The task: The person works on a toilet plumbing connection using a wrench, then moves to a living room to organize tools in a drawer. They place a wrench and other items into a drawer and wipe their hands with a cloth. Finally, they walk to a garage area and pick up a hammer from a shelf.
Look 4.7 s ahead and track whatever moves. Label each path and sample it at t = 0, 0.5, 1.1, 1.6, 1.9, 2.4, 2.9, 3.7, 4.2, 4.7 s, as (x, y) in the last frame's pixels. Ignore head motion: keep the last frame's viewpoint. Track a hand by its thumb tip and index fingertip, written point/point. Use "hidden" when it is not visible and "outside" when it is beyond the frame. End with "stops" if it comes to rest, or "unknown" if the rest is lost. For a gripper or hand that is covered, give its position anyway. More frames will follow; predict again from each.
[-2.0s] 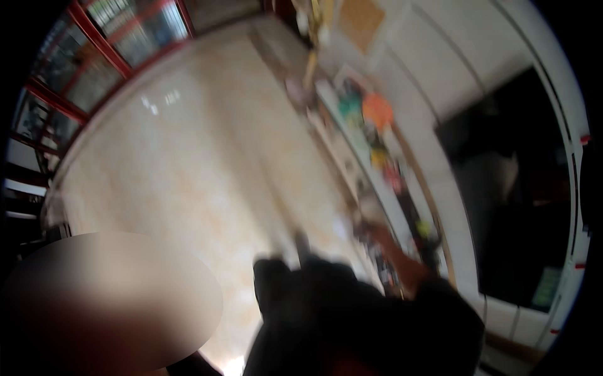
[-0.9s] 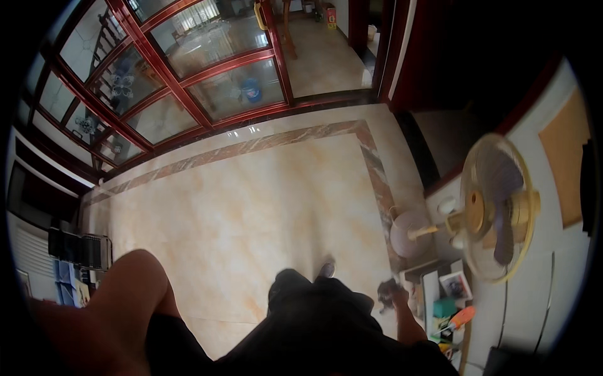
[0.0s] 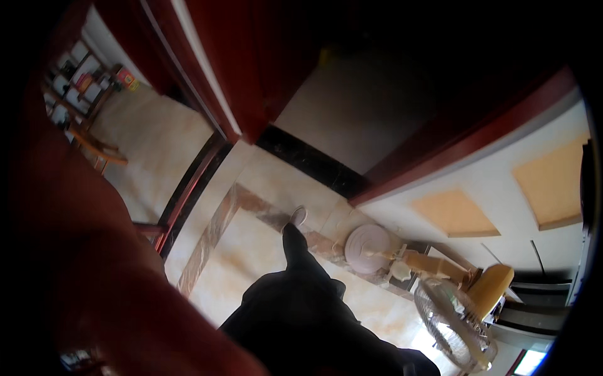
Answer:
grey work gloves: (380, 228) (376, 151) (371, 168) (434, 100) (466, 83) (510, 111) (516, 133) (548, 176) (553, 180) (553, 193)
dark red wooden door: hidden hidden (533, 224) (533, 224) (533, 224) (533, 224) (533, 224) (533, 224) (548, 247) (549, 261)
left hand: (211, 345)/(149, 280) (265, 172)/(263, 170) (330, 39)/(330, 38) (422, 66)/(423, 69) (461, 80)/(467, 81) (508, 105)/(511, 108) (518, 130)/(519, 136) (550, 171)/(548, 177) (555, 176)/(551, 179) (554, 191)/(551, 193)
right hand: (350, 317)/(354, 318) (377, 147)/(381, 150) (374, 168)/(378, 172) (436, 99)/(438, 105) (464, 80)/(470, 87) (497, 132)/(497, 134) (518, 154)/(516, 157) (550, 194)/(551, 196) (550, 189)/(550, 190) (555, 209)/(556, 209)

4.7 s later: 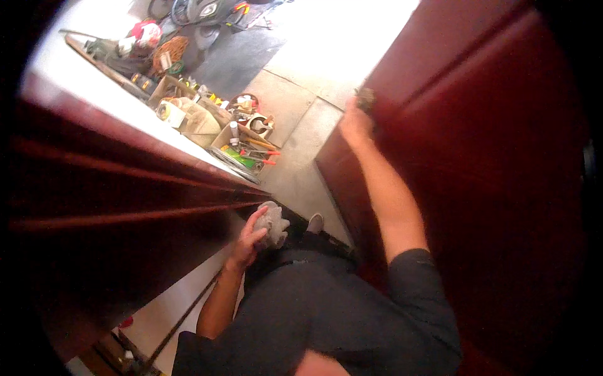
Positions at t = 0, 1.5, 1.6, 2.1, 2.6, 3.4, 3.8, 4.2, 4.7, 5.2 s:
grey work gloves: (271, 226) (271, 57) (273, 61) (277, 100) (296, 97) (278, 90) (269, 87) (275, 85) (277, 76) (274, 90)
dark red wooden door: (462, 179) (400, 275) stops
claw hammer with wooden handle: (256, 144) (256, 144) (256, 144) (256, 144) (258, 140) (256, 92) (261, 66) (261, 61) (268, 66) (271, 66)
left hand: (265, 234)/(270, 210) (285, 53)/(265, 57) (288, 61)/(272, 68) (282, 123)/(284, 126) (270, 147)/(273, 152) (284, 94)/(284, 96) (293, 77)/(283, 82) (289, 68)/(278, 70) (275, 82)/(283, 83) (279, 85)/(274, 93)
right hand: (349, 115)/(354, 100) (286, 60)/(271, 58) (287, 62)/(274, 62) (291, 86)/(287, 88) (305, 89)/(303, 91) (283, 85)/(289, 89) (277, 80)/(283, 82) (278, 79)/(282, 84) (286, 78)/(291, 81) (284, 83)/(290, 82)

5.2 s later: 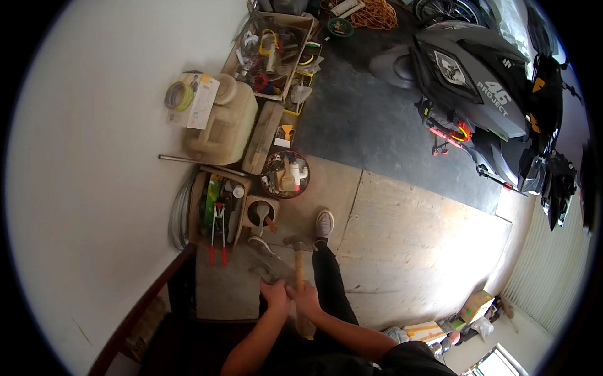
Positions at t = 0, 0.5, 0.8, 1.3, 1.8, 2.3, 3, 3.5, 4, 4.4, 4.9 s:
grey work gloves: (275, 271) (313, 257) (359, 257) (387, 320) (387, 302) (381, 296) (397, 291) (397, 283) (395, 283) (390, 278) (396, 277)
claw hammer with wooden handle: (300, 280) (338, 265) (380, 275) (397, 319) (401, 310) (397, 303) (412, 299) (412, 290) (410, 289) (406, 284) (412, 283)
thin metal rod: hidden hidden hidden hidden hidden hidden hidden (247, 218) (250, 219) (253, 250) (252, 240)
white plastic pipe: hidden hidden hidden hidden hidden hidden hidden (242, 212) (242, 214) (245, 241) (236, 230)
left hand: (283, 279)/(271, 270) (264, 282)/(264, 279) (237, 309)/(238, 308) (245, 322)/(247, 322) (246, 323)/(248, 323) (247, 318)/(249, 318) (237, 219)/(239, 219) (235, 225)/(228, 223) (237, 236)/(235, 229) (238, 260)/(235, 256) (233, 249)/(229, 245)
right hand: (286, 288)/(295, 286) (329, 267)/(329, 265) (370, 278)/(370, 275) (397, 328)/(405, 325) (397, 317)/(406, 316) (394, 312)/(405, 307) (412, 307)/(421, 305) (412, 299)/(421, 294) (411, 297)/(418, 292) (407, 293)/(414, 287) (410, 290)/(419, 286)

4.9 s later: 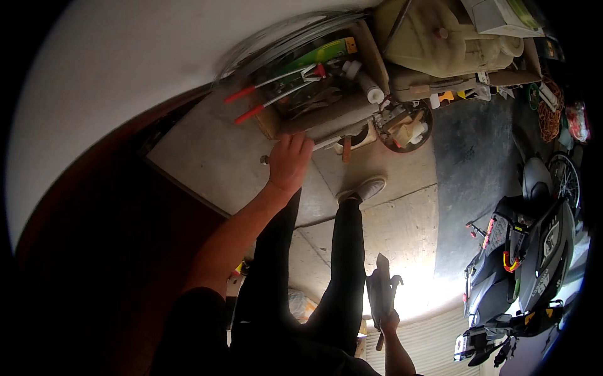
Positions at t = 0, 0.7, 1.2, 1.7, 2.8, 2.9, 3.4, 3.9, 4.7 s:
grey work gloves: (379, 289) (371, 285) (370, 286) (376, 283) (374, 283) (373, 283) (368, 282) (364, 281) (360, 284)
claw hammer with wooden handle: (389, 308) (381, 305) (382, 304) (388, 301) (388, 301) (388, 302) (380, 302) (375, 300) (367, 297)
thin metal rod: (316, 147) (312, 117) (298, 113) (273, 109) (309, 123) (316, 118) (313, 108) (313, 108) hidden
white plastic pipe: (337, 136) (332, 113) (319, 124) hidden (321, 87) stops
left hand: (306, 151)/(308, 144) (305, 141)/(297, 133) (299, 133)/(295, 137) (269, 129)/(271, 143) (303, 138)/(298, 132) (304, 136)/(299, 126) (262, 192)/(257, 186) (260, 187)/(259, 183) (274, 181)/(271, 177)
right hand: (381, 310)/(386, 312) (370, 309)/(379, 311) (370, 307)/(380, 308) (376, 305)/(383, 306) (375, 306)/(381, 306) (375, 307)/(380, 306) (372, 304)/(375, 304) (363, 302)/(367, 303) (358, 298)/(358, 300)

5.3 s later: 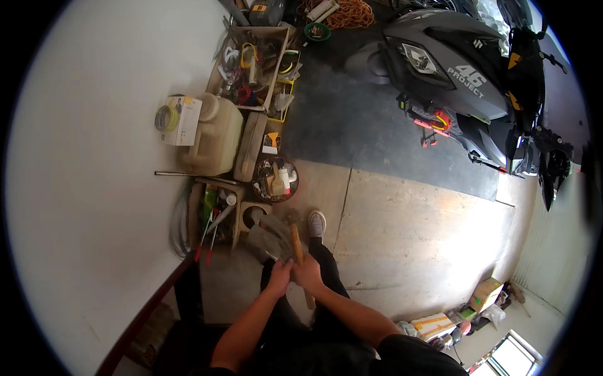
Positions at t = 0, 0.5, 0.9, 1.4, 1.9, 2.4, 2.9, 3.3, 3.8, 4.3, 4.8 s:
grey work gloves: (273, 239) (368, 225) (397, 282) (386, 232) (386, 175) (386, 165) (373, 151) (375, 146) (374, 148) (367, 140) (372, 140)
claw hammer with wooden handle: (300, 258) (380, 232) (414, 277) (406, 242) (399, 172) (401, 161) (390, 147) (391, 141) (391, 141) (386, 134) (387, 134)
left hand: (288, 258)/(293, 259) (243, 289)/(243, 287) (228, 311)/(231, 311) (219, 307)/(225, 306) (221, 276)/(226, 275) (239, 274)/(241, 274) (237, 264)/(238, 262) (250, 271)/(250, 269) (254, 269)/(253, 267) stops
right hand: (292, 261)/(301, 260) (367, 241)/(375, 237) (403, 281)/(404, 280) (397, 246)/(402, 245) (397, 184)/(404, 184) (393, 169)/(401, 166) (383, 157)/(393, 154) (385, 151)/(395, 149) (383, 149)/(395, 148) (375, 142)/(387, 143) (377, 142)/(389, 141)

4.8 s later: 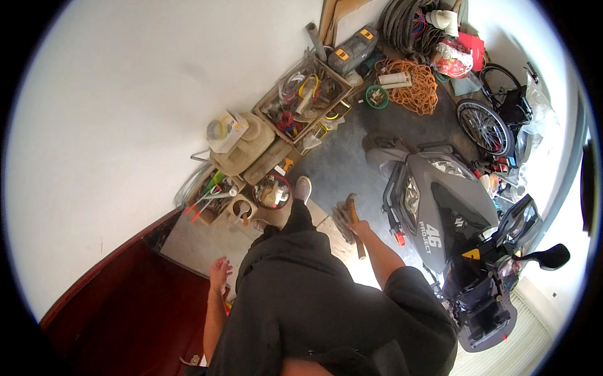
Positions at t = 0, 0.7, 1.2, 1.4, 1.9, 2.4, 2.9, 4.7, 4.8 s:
grey work gloves: (343, 221) (332, 225) (353, 220) (345, 245) (356, 254) (350, 250) (343, 246) (343, 262) (344, 260)
claw hammer with wooden handle: (355, 224) (347, 221) (362, 224) (353, 239) hidden hidden hidden (353, 274) (354, 271)
curved metal faucet: hidden hidden hidden hidden (323, 48) (312, 52) (291, 65) (285, 108) (285, 110)
left hand: (226, 261)/(226, 258) (223, 252)/(224, 247) (227, 237)/(229, 235) (225, 240)/(226, 240) (275, 119)/(271, 120) (311, 72)/(307, 67) (299, 77)/(297, 75) (282, 119)/(283, 117) (283, 121)/(284, 118)
right hand: (344, 225)/(354, 228) (340, 222)/(347, 225) (351, 237)/(362, 236) (351, 252)/(356, 249) (356, 268)/(358, 272) (342, 267)/(344, 273) (342, 265)/(346, 269) (346, 278)/(353, 282) (346, 276)/(353, 279)

